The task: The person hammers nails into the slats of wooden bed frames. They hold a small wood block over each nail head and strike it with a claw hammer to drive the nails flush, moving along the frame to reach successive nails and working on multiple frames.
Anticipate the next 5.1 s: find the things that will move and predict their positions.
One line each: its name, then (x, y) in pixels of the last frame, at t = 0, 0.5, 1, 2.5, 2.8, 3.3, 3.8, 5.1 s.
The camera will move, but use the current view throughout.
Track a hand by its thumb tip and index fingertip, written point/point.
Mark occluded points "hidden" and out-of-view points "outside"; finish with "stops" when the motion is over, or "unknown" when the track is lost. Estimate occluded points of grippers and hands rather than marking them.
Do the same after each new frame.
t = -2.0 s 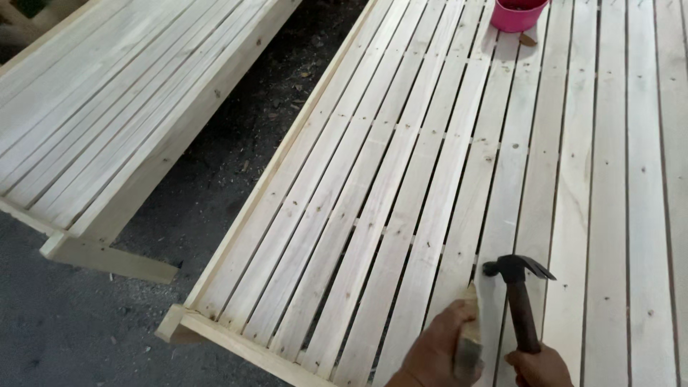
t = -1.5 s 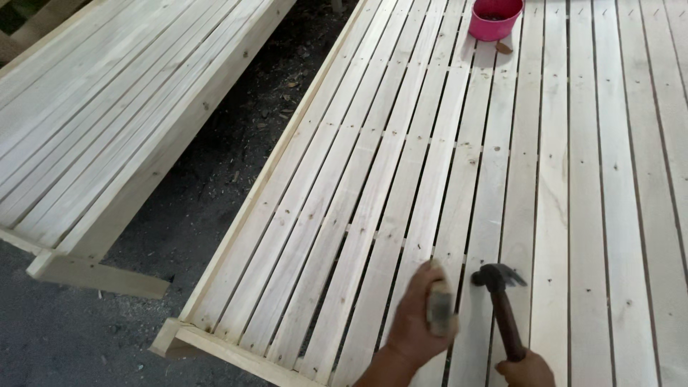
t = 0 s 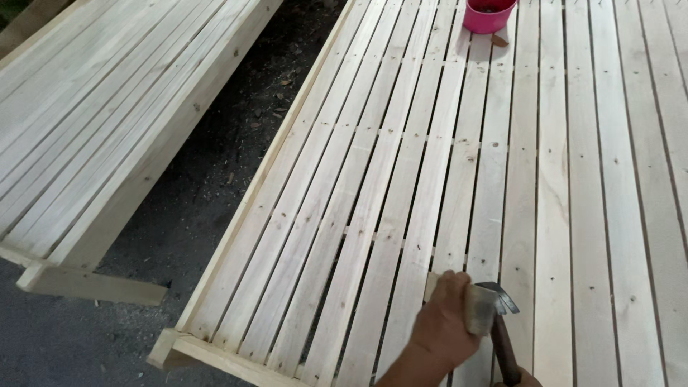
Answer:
claw hammer with dark wooden handle: (500, 333) (511, 296) (495, 302) (455, 306) (462, 304) (465, 301) (458, 304) (439, 264)
small flat wood block: (464, 301) (499, 319) (492, 329) (374, 267) (371, 285) (368, 289) stops
left hand: (483, 324)/(467, 276) (533, 355)/(522, 309) (529, 370)/(514, 325) (418, 299)/(410, 263) (393, 327)/(403, 311) (393, 335)/(400, 319) (401, 334)/(396, 312) (411, 316)/(398, 315)
right hand: (471, 364)/(485, 348) (478, 338)/(478, 311) (490, 374)/(498, 357) (427, 352)/(443, 351) (439, 341)/(451, 338) (460, 320)/(451, 324) (443, 327)/(454, 320) (445, 293)/(458, 289)

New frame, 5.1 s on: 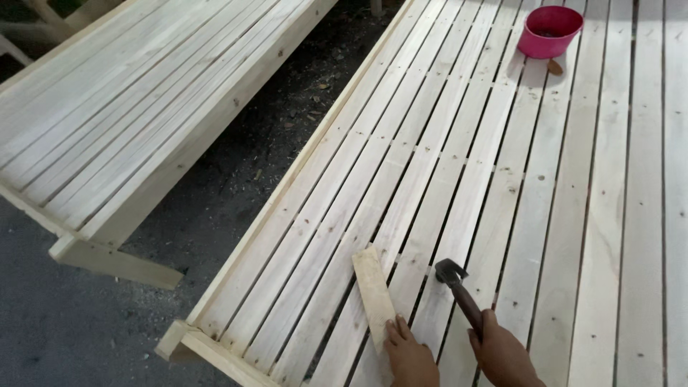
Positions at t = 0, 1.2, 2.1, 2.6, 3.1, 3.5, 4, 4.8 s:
claw hammer with dark wooden handle: (463, 298) (537, 292) (499, 316) (507, 336) (513, 336) (509, 304) (497, 305) (528, 314)
left hand: (426, 348)/(412, 344) (464, 370)/(453, 346) (466, 376)/(454, 357) (468, 384)/(452, 357) outside/(456, 368) outside/(457, 379) (479, 376)/(451, 342) (506, 386)/(486, 370)
right hand: (467, 331)/(482, 328) (525, 334)/(537, 335) (503, 368)/(515, 366) outside outside (504, 347)/(519, 350) (510, 352)/(522, 356) (545, 376)/(554, 373)

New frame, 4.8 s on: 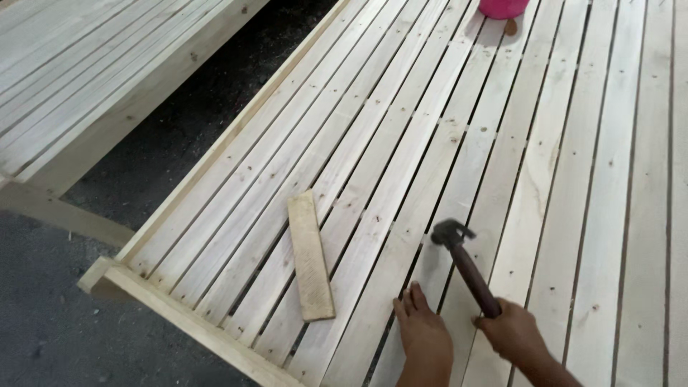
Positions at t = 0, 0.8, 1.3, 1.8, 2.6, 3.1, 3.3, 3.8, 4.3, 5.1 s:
claw hammer with dark wooden handle: (467, 267) (467, 273) (493, 271) (492, 285) (501, 287) (476, 260) (468, 273) (558, 297) (528, 299) (530, 301)
left hand: (438, 332)/(423, 320) (435, 312)/(417, 289) (468, 330)/(450, 303) (459, 339)/(445, 306) (460, 337)/(449, 314) (458, 343)/(447, 309) (454, 326)/(443, 293) (497, 360)/(483, 346) (493, 362)/(484, 340) (491, 358)/(480, 337)
right hand: (476, 323)/(486, 321) (484, 321)/(488, 315) (494, 323)/(505, 320) (501, 342)/(512, 338) (509, 333)/(515, 334) (480, 316)/(487, 306) (486, 331)/(493, 326) (549, 356)/(559, 361) (528, 358)/(539, 353) (541, 358)/(545, 349)

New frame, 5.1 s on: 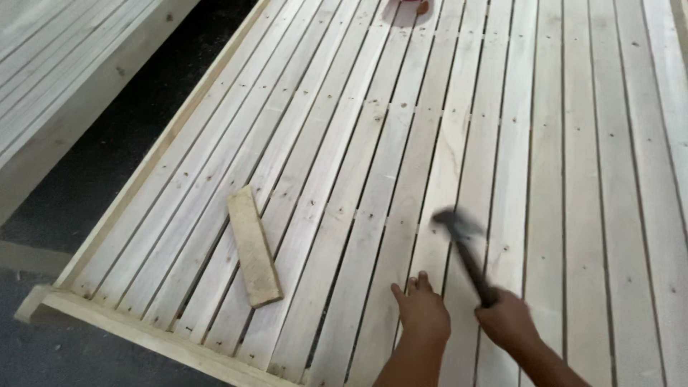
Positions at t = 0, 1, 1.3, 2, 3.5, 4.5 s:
claw hammer with dark wooden handle: (468, 258) (490, 262) (538, 233) (484, 271) (527, 287) (544, 251)
left hand: (437, 315)/(429, 299) (464, 333)/(458, 307) (467, 331)/(458, 310) (469, 329)/(459, 307) (497, 348)/(485, 319) (488, 328)/(484, 303)
right hand: (481, 307)/(484, 298) (493, 321)/(503, 315) (504, 291)/(518, 299) (496, 329)/(500, 323) (519, 340)/(529, 345) (520, 302)/(531, 310)

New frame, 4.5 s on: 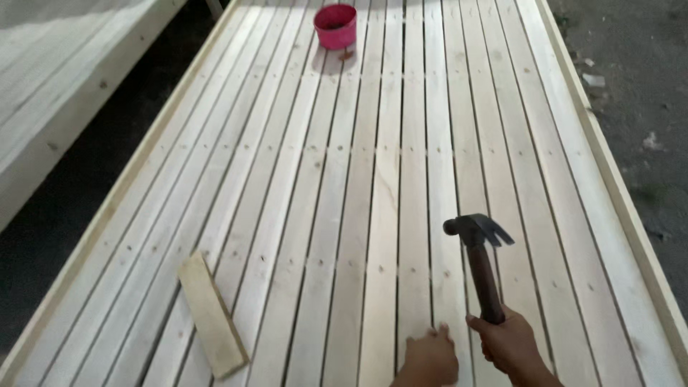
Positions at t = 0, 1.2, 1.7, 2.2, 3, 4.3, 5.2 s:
claw hammer with dark wooden handle: (482, 267) (410, 195) (385, 271) (362, 299) (320, 285) (474, 178) outside
left hand: (448, 349)/(443, 323) (354, 249)/(352, 240) (343, 319)/(330, 311) (291, 338)/(283, 314) (293, 340)/(293, 320) (383, 195)/(357, 156) outside/(637, 137)
right hand: (469, 319)/(480, 324) (391, 236)/(403, 242) (385, 320)/(402, 321) (362, 346)/(379, 344) (317, 334)/(330, 330) (487, 259)/(511, 263) outside

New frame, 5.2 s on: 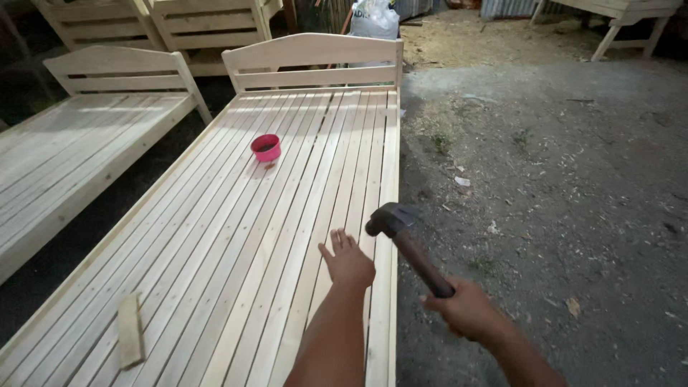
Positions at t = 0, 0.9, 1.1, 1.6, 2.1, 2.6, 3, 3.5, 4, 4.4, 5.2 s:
claw hammer with dark wooden handle: (414, 253) (378, 142) (365, 125) (314, 120) (298, 137) (296, 152) (302, 162) (310, 168) (314, 159) (315, 147) (281, 147)
pink plastic tub of nails: (265, 148) (265, 148) (265, 148) (265, 148) (265, 148) (272, 157) (291, 159) (301, 159) stops
handful of nails: hidden hidden hidden hidden hidden hidden hidden hidden hidden (290, 164) (256, 161)
left hand: (361, 257)/(348, 233) (342, 167)/(329, 153) (337, 153)/(323, 142) (300, 160)/(284, 155) (285, 172)/(269, 172) (280, 175)/(282, 184) (301, 187)/(288, 187) (301, 204)/(301, 206) (298, 182)/(297, 182) (289, 160)/(288, 160) (261, 161)/(258, 160)
right hand: (425, 302)/(437, 305) (390, 164)/(399, 166) (375, 144)/(384, 146) (325, 133)/(334, 134) (309, 146)/(315, 146) (308, 160)/(313, 159) (313, 170)/(320, 170) (322, 176)/(330, 174) (327, 169)/(335, 166) (328, 159)/(337, 157) (302, 159)/(310, 158)

